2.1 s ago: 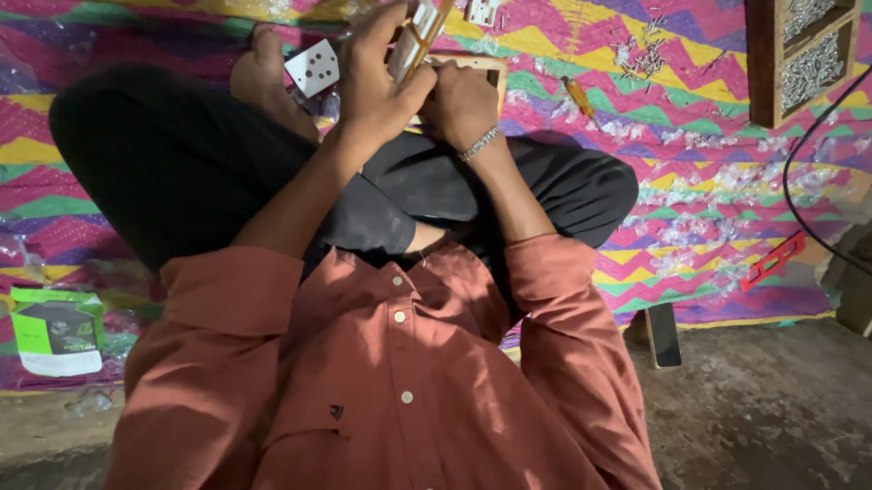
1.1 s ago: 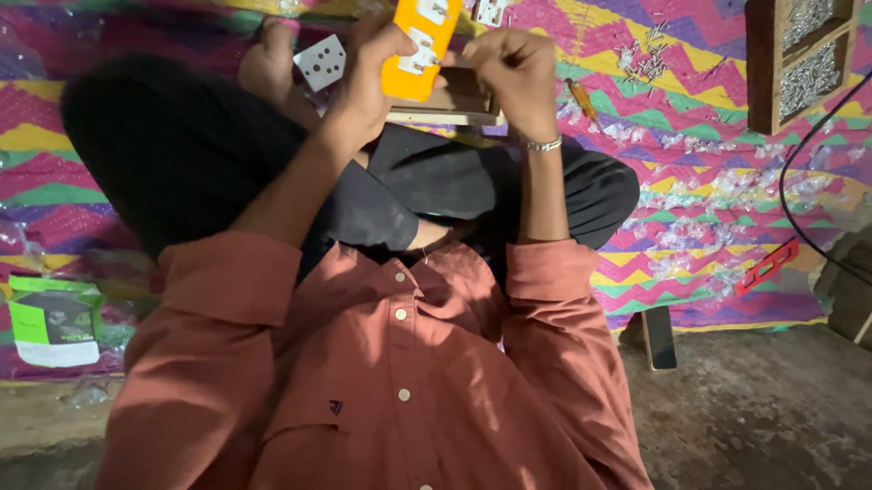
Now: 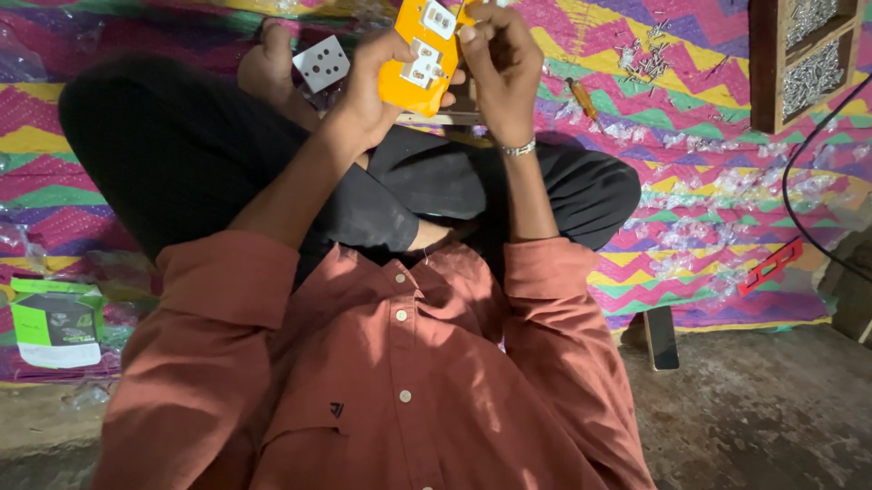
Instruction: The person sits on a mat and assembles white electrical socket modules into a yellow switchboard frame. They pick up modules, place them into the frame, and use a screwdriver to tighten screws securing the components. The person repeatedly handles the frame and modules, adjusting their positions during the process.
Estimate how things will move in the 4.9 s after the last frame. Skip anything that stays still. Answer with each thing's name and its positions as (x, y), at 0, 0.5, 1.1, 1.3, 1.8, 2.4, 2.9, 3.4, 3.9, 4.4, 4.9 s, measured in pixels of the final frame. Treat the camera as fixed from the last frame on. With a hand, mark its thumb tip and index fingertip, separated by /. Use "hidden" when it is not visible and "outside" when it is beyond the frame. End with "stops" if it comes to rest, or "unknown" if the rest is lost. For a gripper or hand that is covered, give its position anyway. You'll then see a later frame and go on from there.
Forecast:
yellow switchboard frame: (428, 41) (426, 40) (423, 32) (416, 20) (421, 18) (443, 25) (447, 29) (445, 29) (422, 16) (417, 7) (413, 21)
left hand: (405, 49)/(448, 39) (403, 47)/(443, 42) (396, 45)/(436, 28) (387, 35)/(428, 18) (388, 40)/(427, 19) (415, 64)/(436, 41) (421, 67)/(445, 26) (416, 66)/(442, 29) (389, 43)/(437, 19) (388, 42)/(440, 21) (381, 52)/(424, 20)
right hand: (470, 32)/(468, 28) (454, 39)/(461, 37) (453, 53)/(466, 21) (482, 53)/(457, 18) (482, 44)/outside (461, 37)/(472, 27) (468, 40)/(477, 37) (498, 45)/(482, 38) (499, 65)/(459, 24) (502, 51)/(467, 5) (482, 50)/(442, 1)

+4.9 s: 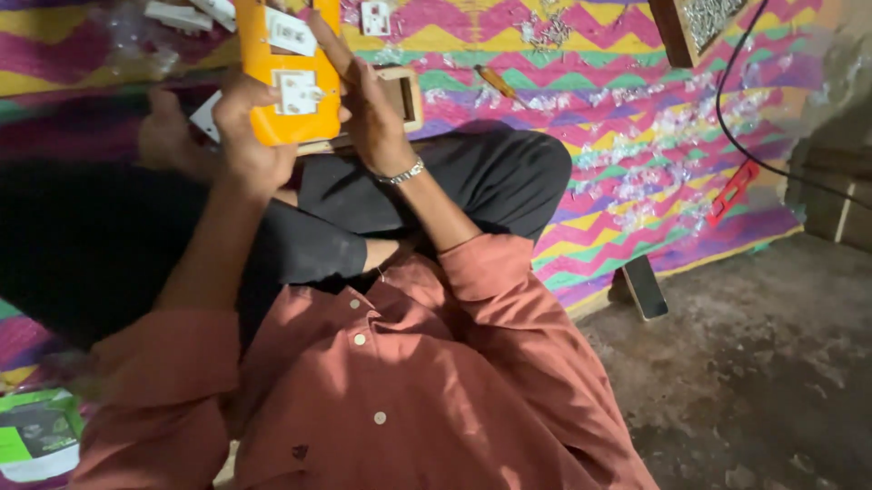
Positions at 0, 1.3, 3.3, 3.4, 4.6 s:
yellow switchboard frame: (290, 52) (349, 38) (292, 36) (298, 35) (364, 70)
left hand: (267, 90)/(303, 47) (333, 106)/(331, 51) (278, 59)/(274, 20) (279, 63)/(278, 20) (337, 86)/(350, 62)
right hand: (366, 63)/(318, 24) outside outside outside (367, 67)/(368, 56)

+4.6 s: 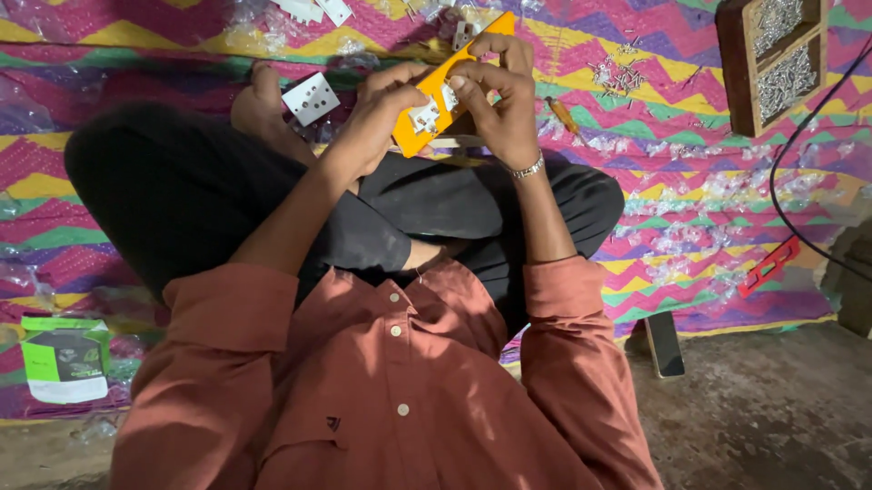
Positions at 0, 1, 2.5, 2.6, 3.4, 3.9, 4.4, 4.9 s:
yellow switchboard frame: (451, 86) (449, 55) (460, 63) (456, 65) (436, 78) (437, 74) (431, 76) (448, 55)
left hand: (423, 95)/(438, 76) (415, 83)/(428, 54) (427, 90)/(443, 63) (426, 93)/(442, 68) (399, 98)/(414, 73) (401, 93)/(415, 69) (398, 97)/(412, 69) (407, 95)/(419, 60)
right hand: (455, 83)/(458, 74) (429, 102)/(451, 58) (453, 89)/(456, 70) (455, 87)/(455, 68) (427, 116)/(423, 88) (429, 108)/(425, 81) (422, 103)/(429, 70) (438, 83)/(447, 62)

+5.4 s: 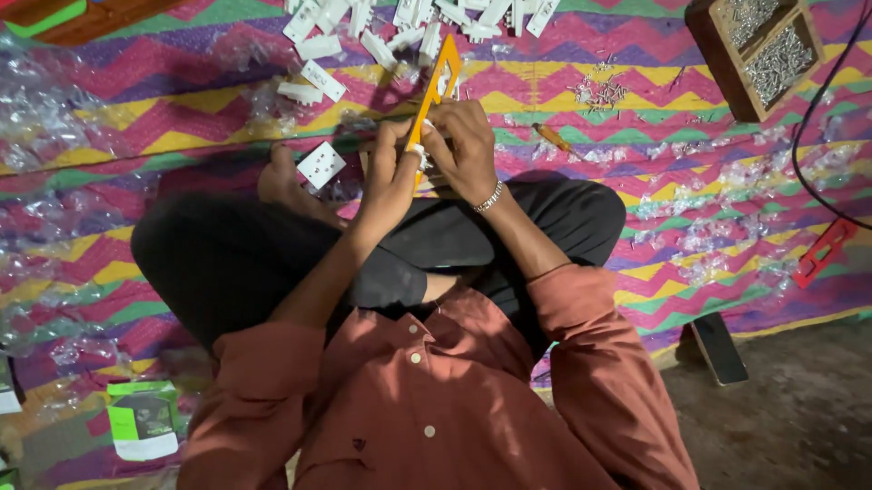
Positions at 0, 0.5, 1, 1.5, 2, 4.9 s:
yellow switchboard frame: (432, 102) (428, 102) (421, 112) (410, 125) (429, 140) (422, 133)
white switch module: hidden hidden hidden (484, 42) (450, 138) (422, 136)
left hand: (416, 147)/(415, 127) (418, 158)/(414, 125) (419, 166)/(387, 91) (391, 150)/(401, 94) (403, 163)/(424, 105) (416, 179)/(402, 110)
right hand: (425, 128)/(431, 116) (427, 126)/(433, 117) (487, 25)/(486, 37) (493, 21)/(488, 30) (455, 126)/(456, 115) (612, 42)/(621, 47)

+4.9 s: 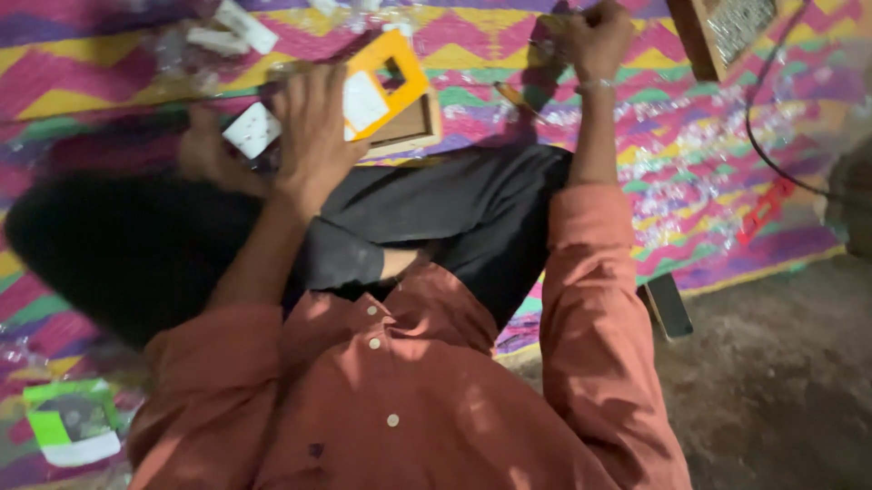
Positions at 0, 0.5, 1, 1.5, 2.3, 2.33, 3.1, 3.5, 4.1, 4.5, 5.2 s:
yellow switchboard frame: (368, 93) (393, 106) (392, 117) (397, 123) (387, 118) (386, 116) (415, 101) (418, 101) (412, 105) (403, 122) (404, 137)
white switch module: (368, 97) (398, 106) (402, 115) (406, 119) (394, 115) (392, 113) (415, 109) (416, 114) (409, 120) (413, 121) (412, 137)
left hand: (364, 145)/(342, 65) (385, 151)/(376, 83) (389, 154)/(380, 84) (395, 156)/(384, 92) (395, 150)/(381, 87) (394, 149)/(381, 88) (394, 124)/(394, 100) (394, 127)/(397, 104) (391, 125)/(391, 102) (391, 156)/(393, 108) (391, 171)/(398, 121)
right hand: outside (463, 65)/(467, 31) (407, 98)/(408, 87) (403, 92)/(403, 83) (402, 112)/(394, 93) (403, 112)/(394, 93) (417, 113)/(435, 66) (414, 112)/(431, 84) (409, 113)/(427, 89) (418, 98)/(420, 80) (406, 111)/(411, 96)

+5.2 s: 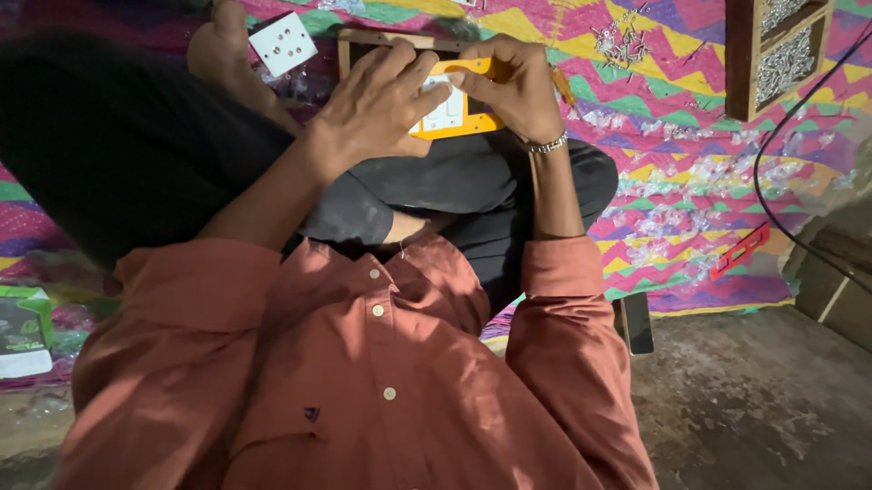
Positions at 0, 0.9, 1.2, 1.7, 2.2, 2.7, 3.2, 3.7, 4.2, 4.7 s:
yellow switchboard frame: (444, 101) (439, 76) (398, 21) (384, 5) (381, 8) (387, 15) (391, 14) (390, 8) (391, 7) (387, 0)
white switch module: (452, 103) (444, 71) outside outside outside outside outside outside outside outside
orange-handled screwdriver: (563, 87) (563, 87) hidden hidden hidden (607, 32) (514, 59) (477, 60) (466, 51) (471, 50)
left hand: (419, 134)/(443, 82) (431, 121)/(438, 21) (392, 36)/outside (346, 4)/outside outside outside outside/(425, 10) (364, 4)/(420, 10) (372, 3)/(421, 3) outside/(420, 5)
right hand: (455, 74)/(463, 58) (563, 29)/(583, 11) (528, 77)/(544, 46) (529, 74)/(540, 51) (522, 79)/(537, 66) (609, 59)/(625, 55) (534, 94)/(554, 88) (479, 92)/(512, 104) (473, 90)/(498, 105) (482, 75)/(504, 101)

